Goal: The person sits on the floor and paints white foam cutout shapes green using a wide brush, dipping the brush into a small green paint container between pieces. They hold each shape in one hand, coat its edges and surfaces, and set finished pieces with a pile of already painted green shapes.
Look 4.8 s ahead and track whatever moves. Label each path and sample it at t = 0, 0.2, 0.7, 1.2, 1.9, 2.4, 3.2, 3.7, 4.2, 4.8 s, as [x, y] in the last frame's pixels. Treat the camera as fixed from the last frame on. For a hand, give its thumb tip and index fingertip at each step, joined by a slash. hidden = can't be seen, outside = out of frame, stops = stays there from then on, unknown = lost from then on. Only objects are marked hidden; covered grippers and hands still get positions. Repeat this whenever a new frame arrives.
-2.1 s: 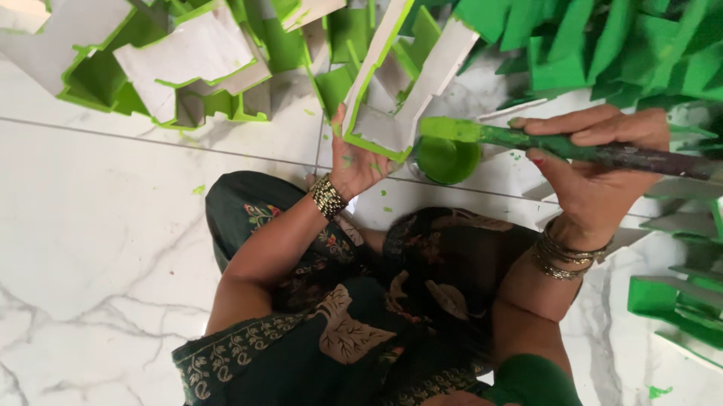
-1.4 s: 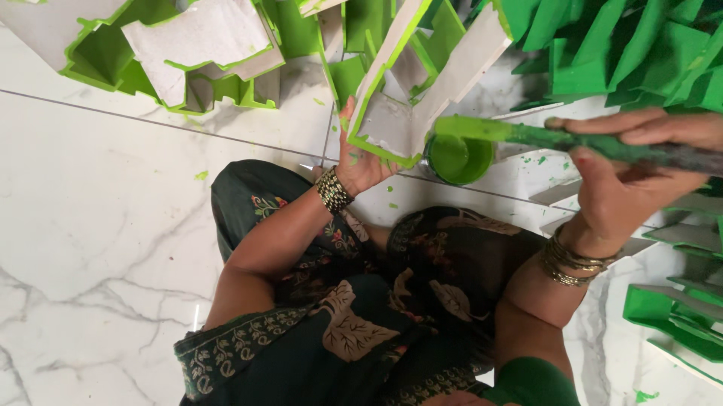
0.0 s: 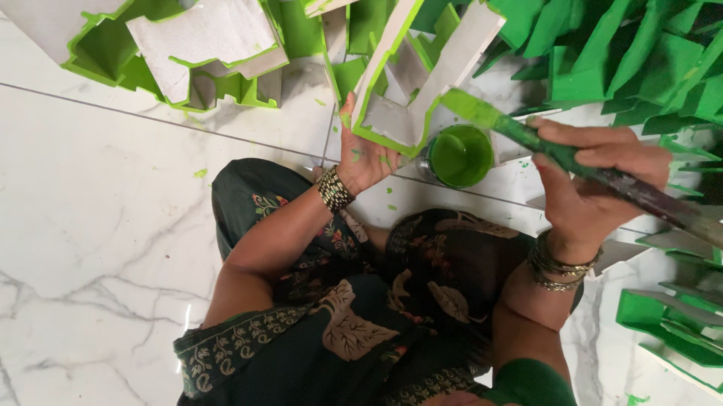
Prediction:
white foam cutout with lime green edges: [413, 96] [414, 98] [412, 89] [410, 88] [408, 84] [408, 85] [417, 97] [419, 99] [426, 106] [424, 108]
long paintbrush: [587, 168] [573, 175] [562, 173] [553, 171] [547, 179] [535, 174] [604, 147] [617, 144] [641, 133] [655, 130]
left hand: [346, 95]/[402, 102] [348, 96]/[404, 105] [347, 91]/[408, 97] [347, 92]/[405, 96] [346, 91]/[409, 97] [347, 91]/[412, 103] [356, 95]/[411, 101] [357, 96]/[414, 104] [360, 100]/[417, 110] [359, 100]/[416, 111]
right hand: [529, 152]/[594, 148] [509, 160]/[561, 151] [501, 149]/[540, 149] [496, 147]/[532, 146] [503, 160]/[527, 166] [495, 155]/[508, 160] [555, 134]/[613, 137] [586, 132]/[649, 137] [619, 118]/[667, 136] [637, 112]/[682, 135]

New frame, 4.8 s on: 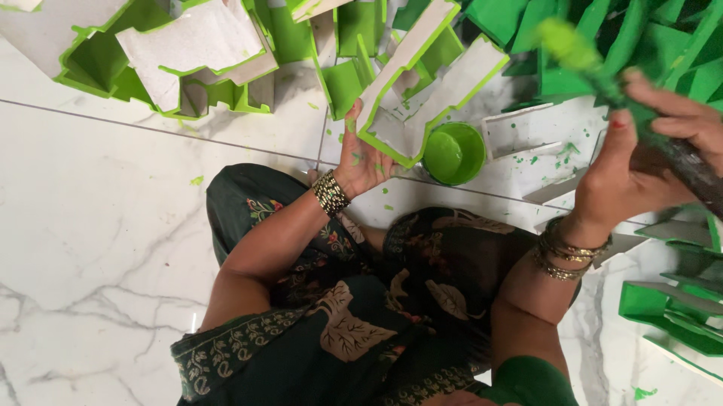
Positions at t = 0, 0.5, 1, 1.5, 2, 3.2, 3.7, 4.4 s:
white foam cutout with lime green edges: [417, 107] [417, 106] [416, 105] [415, 103] [417, 102] [406, 99] [399, 96] [398, 102]
long paintbrush: [644, 120] [634, 122] [598, 150] [616, 145] [639, 120] [570, 156] [581, 166] [633, 138]
left hand: [352, 102]/[409, 111] [353, 101]/[408, 111] [351, 99]/[407, 107] [351, 100]/[407, 107] [351, 99]/[408, 107] [343, 98]/[402, 102] [341, 94]/[396, 104] [343, 98]/[395, 103]
right hand: [625, 102]/[670, 123] [625, 106]/[664, 129] [562, 140]/[614, 136] [599, 134]/[652, 138] [632, 125]/[676, 136] [520, 151]/[556, 143] [546, 168]/[579, 159] [655, 156]/[701, 151]

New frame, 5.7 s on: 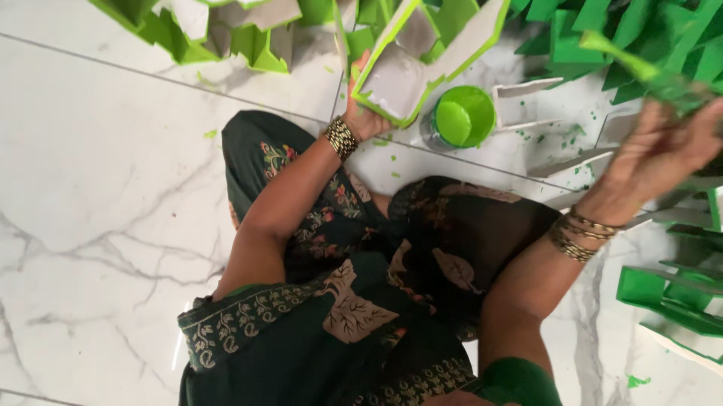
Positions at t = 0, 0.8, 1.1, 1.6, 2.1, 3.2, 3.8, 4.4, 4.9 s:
white foam cutout with lime green edges: [411, 62] [368, 62] [370, 65] [374, 66] [370, 60] [381, 62] [429, 77] [416, 65] [363, 58]
long paintbrush: [667, 86] [491, 106] [526, 104] [537, 119] [504, 103] [523, 117] [516, 118] [526, 118] [565, 130]
left hand: [360, 50]/[411, 59] [328, 62]/[365, 47] [326, 66]/[362, 58] [333, 68]/[370, 59] [330, 65]/[364, 54] [368, 78]/[373, 56] [414, 111]/[374, 49] [404, 106]/[359, 43] [328, 61]/[351, 44]
right hand: [710, 116]/[697, 105] [468, 107]/[478, 100] [502, 105]/[513, 98] [511, 126]/[521, 118] [477, 107]/[487, 97] [500, 117]/[508, 110] [493, 126]/[503, 118] [500, 123]/[511, 116] [539, 131]/[559, 123]

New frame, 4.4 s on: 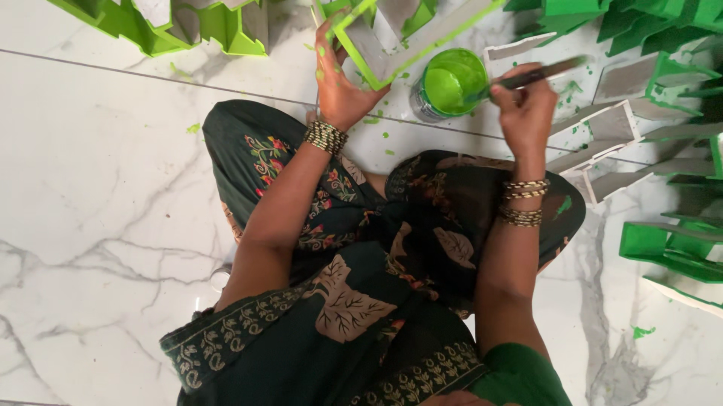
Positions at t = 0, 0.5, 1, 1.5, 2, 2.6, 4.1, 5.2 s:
white foam cutout with lime green edges: [401, 34] [344, 31] [354, 36] [358, 32] [352, 31] outside [407, 62] [401, 61]
long paintbrush: [520, 80] [561, 89] [554, 94] [570, 108] [591, 112] [529, 163] [412, 164] [394, 149]
left hand: [392, 80]/[338, 16] [308, 38]/[331, 18] [303, 29]/[350, 20] [307, 28]/[350, 17] [300, 28]/[349, 13] outside [334, 48]/[373, 1] [328, 48]/[361, 10]
right hand: [493, 87]/[504, 79] [534, 92]/[554, 82] [535, 91]/[560, 85] [552, 101]/[584, 100] [602, 109]/[614, 123] [526, 170]/[565, 182] [395, 183]/[420, 187] [376, 169]/[399, 171]

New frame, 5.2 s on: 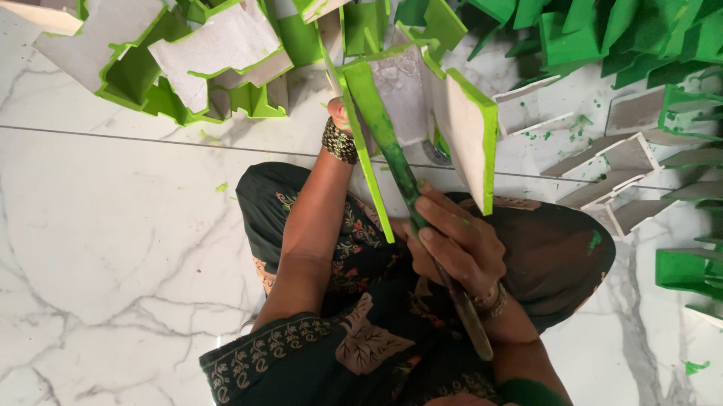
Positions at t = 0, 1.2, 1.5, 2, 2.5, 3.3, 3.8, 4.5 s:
white foam cutout with lime green edges: [412, 111] [409, 105] [404, 102] [397, 95] [399, 85] [413, 96] [411, 84] [407, 77]
long paintbrush: [418, 209] [414, 209] [415, 217] [419, 235] [444, 265] [423, 194] [432, 226] [455, 249]
left hand: [343, 105]/[372, 69] [345, 102]/[374, 64] [345, 100]/[373, 62] [342, 93]/[370, 56] [344, 92]/[374, 52] [342, 97]/[383, 57] [340, 92]/[376, 60] [342, 82]/[379, 50]
right hand: [401, 226]/[426, 232] [394, 225]/[417, 229] [413, 239]/[425, 243] [416, 260]/[428, 260] [429, 273]/[449, 279] [407, 205]/[426, 212] [419, 231]/[435, 235] [441, 256]/[463, 263]

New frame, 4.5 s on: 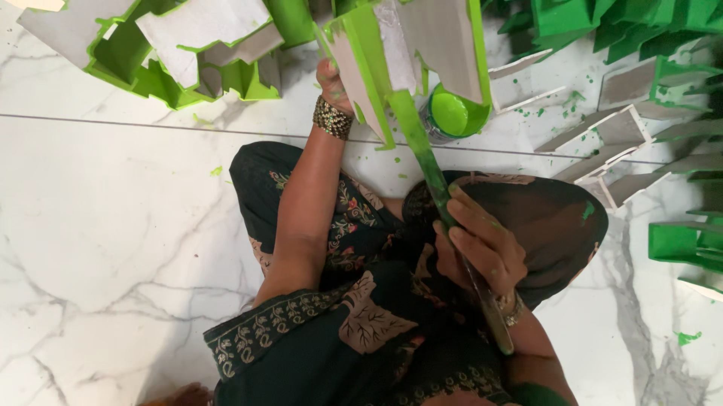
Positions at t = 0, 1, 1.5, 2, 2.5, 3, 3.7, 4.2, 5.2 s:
white foam cutout with lime green edges: [400, 54] [401, 50] [397, 54] [401, 50] [400, 50] [395, 54] [396, 28] [393, 18] outside
long paintbrush: [450, 217] [436, 191] [430, 173] [427, 166] [423, 153] [417, 144] [440, 164] [459, 169] [527, 99]
left hand: [334, 61]/[371, 27] [333, 61]/[365, 30] [330, 62]/[364, 30] [331, 65]/[364, 32] [328, 66]/[362, 35] [325, 70]/[357, 32] [329, 46]/[361, 25] [327, 32]/[361, 13] [311, 2]/outside
right hand: [436, 225]/[458, 229] [422, 196]/[439, 197] [412, 177]/[434, 180] [408, 164]/[432, 170] [404, 145]/[429, 150] [403, 138]/[424, 139] [415, 143]/[437, 144] [440, 172]/[466, 176] [485, 89]/[524, 82]

